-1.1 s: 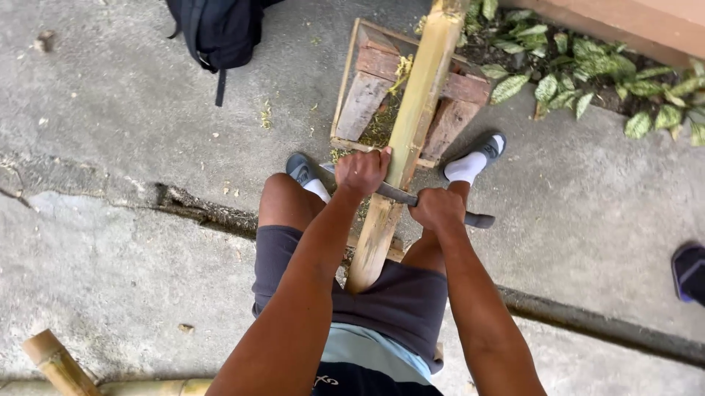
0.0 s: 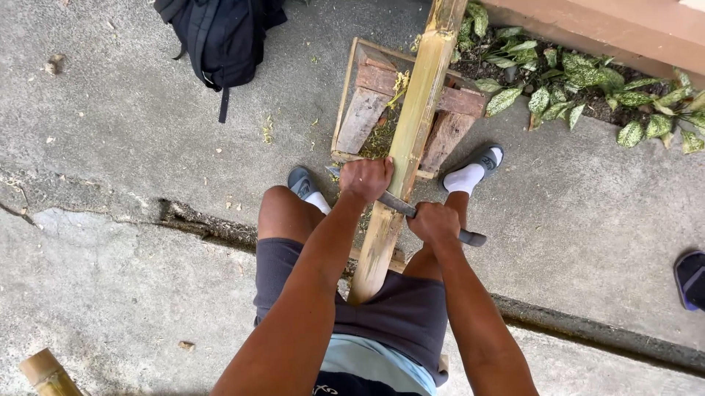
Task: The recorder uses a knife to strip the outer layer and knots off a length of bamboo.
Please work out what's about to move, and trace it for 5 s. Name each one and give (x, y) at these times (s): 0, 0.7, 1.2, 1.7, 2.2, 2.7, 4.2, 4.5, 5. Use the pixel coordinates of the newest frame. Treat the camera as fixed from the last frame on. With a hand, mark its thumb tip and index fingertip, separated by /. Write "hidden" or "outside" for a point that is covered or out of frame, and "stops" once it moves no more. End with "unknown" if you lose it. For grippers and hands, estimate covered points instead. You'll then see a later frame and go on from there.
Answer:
long knife with dark handle: (405, 209) (406, 208) (406, 208) (410, 189) (411, 196) (412, 193) (422, 189) (426, 175) (421, 200)
left hand: (391, 158)/(380, 180) (392, 159)/(377, 178) (406, 165)/(378, 178) (411, 163)/(381, 168) (412, 158)/(381, 170) (409, 150)/(383, 163) (414, 146)/(391, 161) (411, 130)/(390, 152) (418, 177)/(387, 193)
right hand: (411, 215)/(420, 218) (411, 215)/(420, 217) (411, 216)/(419, 218) (419, 207)/(427, 205) (417, 204)/(426, 204) (420, 202)/(428, 201) (425, 201)/(435, 200) (429, 184)/(439, 185) (428, 208)/(435, 208)

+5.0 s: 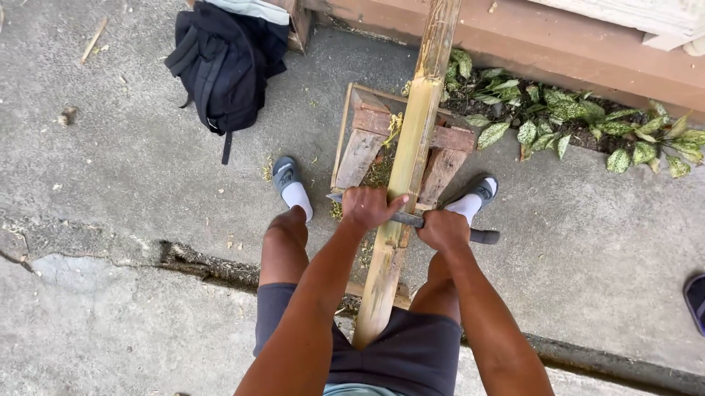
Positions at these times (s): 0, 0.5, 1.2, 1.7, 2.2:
long knife with dark handle: (413, 220) (414, 222) (413, 187) (403, 219) (402, 210)
left hand: (408, 198)/(380, 214) (409, 197)/(381, 213) (409, 162)/(378, 174) (400, 201)/(373, 211) (400, 191)/(372, 201)
right hand: (420, 228)/(427, 227) (421, 229)/(428, 228) (417, 189)/(426, 188) (413, 227)/(420, 225) (413, 218)/(419, 215)

